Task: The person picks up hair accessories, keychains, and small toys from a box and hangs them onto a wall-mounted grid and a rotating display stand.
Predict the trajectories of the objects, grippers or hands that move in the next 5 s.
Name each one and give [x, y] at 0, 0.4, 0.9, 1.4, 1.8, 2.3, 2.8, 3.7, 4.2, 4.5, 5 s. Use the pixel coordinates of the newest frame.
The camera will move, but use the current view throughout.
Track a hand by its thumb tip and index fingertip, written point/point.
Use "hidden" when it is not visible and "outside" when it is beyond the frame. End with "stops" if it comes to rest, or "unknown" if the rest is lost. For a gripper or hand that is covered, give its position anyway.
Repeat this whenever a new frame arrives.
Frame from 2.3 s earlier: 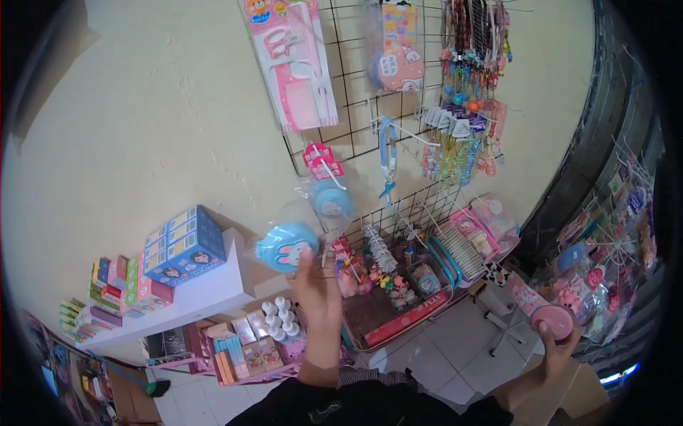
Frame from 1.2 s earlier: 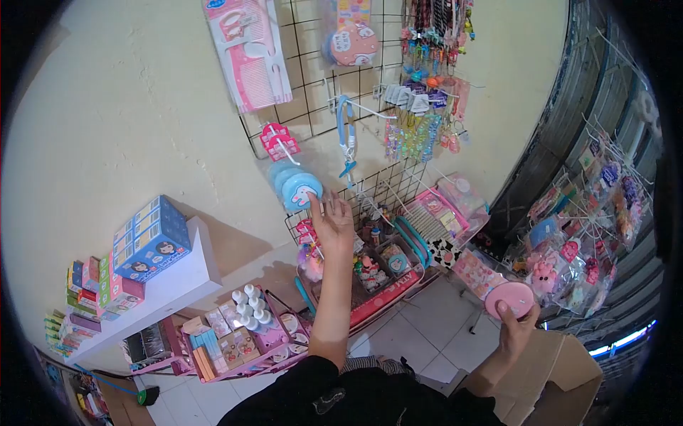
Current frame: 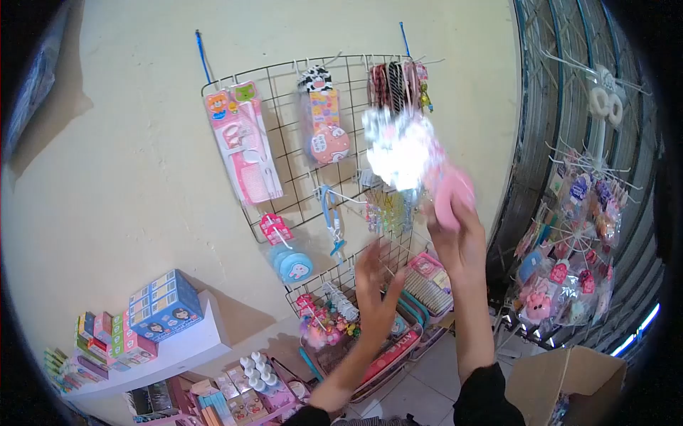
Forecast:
pink round case in cow-print packet: [432, 176] [388, 103] [381, 108] [385, 113] [381, 112] [374, 116] [337, 127] stops
left hand: [405, 273]/[380, 246] [360, 96]/[356, 95] [350, 74]/[345, 104] [353, 72]/[350, 105] [347, 71]/[339, 106] [342, 74]/[338, 106] [318, 104]/[282, 105] unknown
right hand: [458, 198]/[449, 183] [406, 121]/[399, 112] [394, 129]/[389, 122] [397, 133]/[393, 125] [392, 132]/[390, 122] [386, 138]/[382, 130] [452, 239]/[450, 225] unknown

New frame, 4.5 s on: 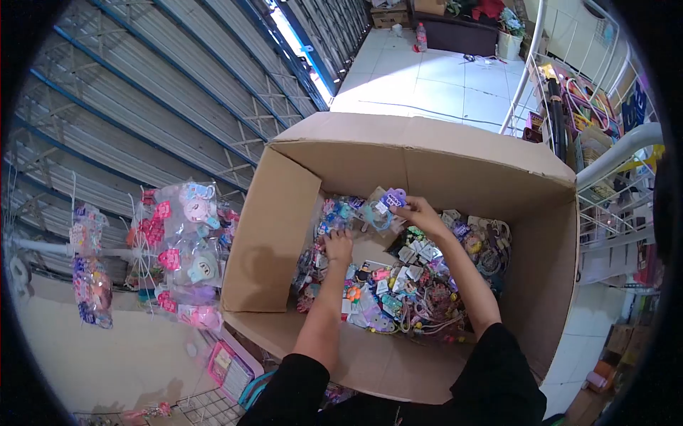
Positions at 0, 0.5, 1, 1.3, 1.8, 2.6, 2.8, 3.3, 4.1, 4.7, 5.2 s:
blue hair tie packet with purple header: [381, 208] [338, 244] [230, 315] [180, 377] [128, 363] [119, 300] [109, 321] [94, 332] [97, 322] stops
orange hair tie packet with purple header: hidden [332, 244] [175, 378] [169, 425] [163, 407] [130, 363] [128, 365] [133, 365] [129, 366] [114, 351] hidden
white rotating display stand: [123, 253] [123, 253] [123, 253] [123, 253] [123, 253] [123, 253] [123, 253] [123, 253] [123, 253] [123, 253] [106, 271]
left hand: [346, 246]/[343, 234] [330, 237]/[330, 224] [186, 391]/[169, 371] outside/[164, 422] [163, 414]/[158, 403] [130, 376]/[125, 363] [131, 379]/[126, 366] [136, 375]/[131, 365] [132, 376]/[130, 366] [127, 357]/[109, 357] unknown
right hand: [393, 209]/[393, 210] [359, 245]/[354, 239] [237, 322]/[232, 307] [172, 379]/[164, 366] [120, 362]/[117, 355] [112, 297]/[112, 292] [99, 316]/[100, 311] [85, 328]/[87, 325] [101, 340]/[94, 323] [110, 346]/[108, 335] unknown

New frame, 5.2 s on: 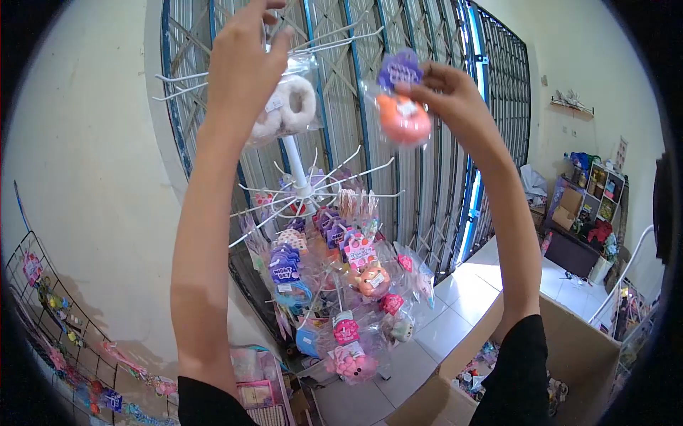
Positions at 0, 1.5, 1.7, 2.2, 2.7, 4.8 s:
orange hair tie packet with purple header: [402, 109] [348, 41] [351, 38] [295, 86] [289, 89] hidden
white rotating display stand: [318, 250] [320, 238] [319, 238] [320, 233] [319, 242] [319, 242]
left hand: [292, 26]/[292, 8] [173, 85]/[177, 87] [174, 84]/[177, 87] [176, 86]/[178, 91] [194, 71]/[155, 81] unknown
right hand: [404, 92]/[404, 82] [338, 11]/[326, 16] [346, 16]/[329, 19] [292, 59]/[300, 67] [302, 82]/[323, 91] unknown

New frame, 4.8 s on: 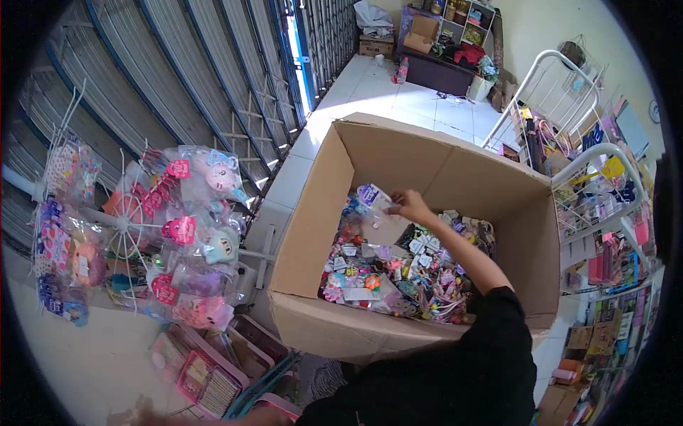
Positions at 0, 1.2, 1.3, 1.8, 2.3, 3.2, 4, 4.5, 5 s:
colorful hair clip packet with purple header: hidden [175, 314] [175, 320] [160, 368] [124, 387] [129, 400] [130, 388] [136, 382] [80, 297]
clear accessory packet with white header: hidden [197, 332] [179, 344] [114, 364] hidden hidden hidden hidden hidden

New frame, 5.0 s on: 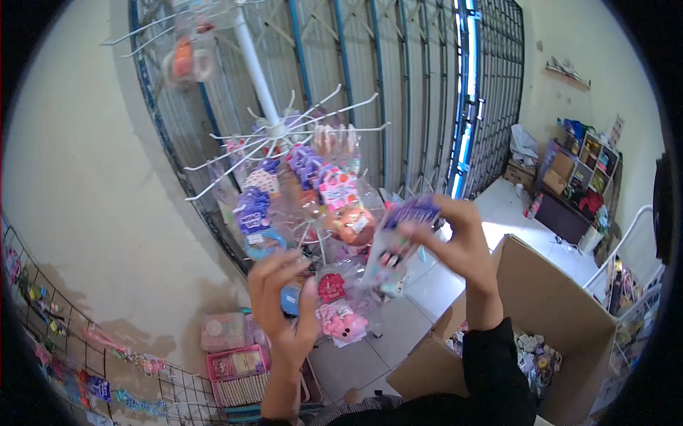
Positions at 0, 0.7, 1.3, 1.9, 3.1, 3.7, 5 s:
colorful hair clip packet with purple header: [397, 243] [421, 212] [372, 220] [327, 185] stops
small clear accessory packet with purple header: hidden hidden hidden hidden [473, 343] [538, 295] [405, 150]
pink bead packet with purple header: hidden hidden hidden hidden hidden [512, 282] [260, 342]
left hand: [313, 281]/[304, 264] [256, 205]/[250, 184] [228, 218]/[220, 203] [248, 242]/[222, 231] [466, 326]/[463, 320] [520, 277]/[515, 285] [263, 328]/[258, 322]
right hand: [403, 236]/[401, 219] [427, 192]/[416, 193] [372, 196]/[364, 201] [352, 190]/[357, 195] [480, 351]/[481, 343] [539, 294]/[539, 287] [407, 134]/[406, 121]

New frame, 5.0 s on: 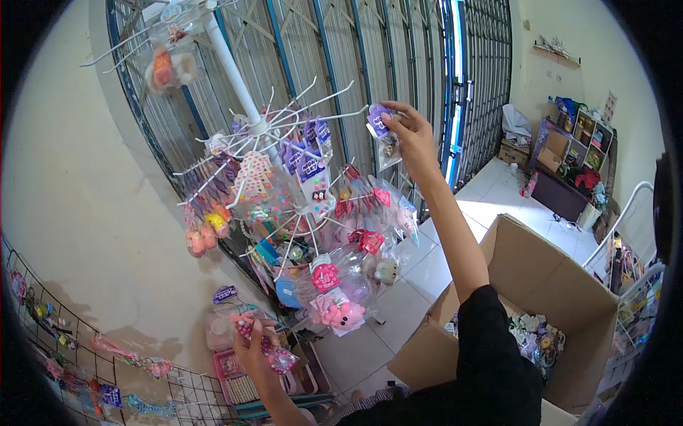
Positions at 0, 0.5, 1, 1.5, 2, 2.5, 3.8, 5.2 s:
pink bead packet with purple header: [256, 335] [264, 336] [234, 368] [205, 419] [166, 413] [150, 402] stops
left hand: [258, 321]/[253, 316] [265, 325]/[262, 318] [197, 371]/[224, 340] outside/[198, 404] outside/[174, 407] [194, 416]/[199, 406] [472, 317]/[476, 311] outside
right hand: [385, 120]/[384, 108] [366, 118]/[363, 109] [341, 161]/[350, 134] [161, 397]/[165, 396] [120, 393]/[123, 390] [132, 388]/[133, 380] [473, 346]/[475, 333] outside

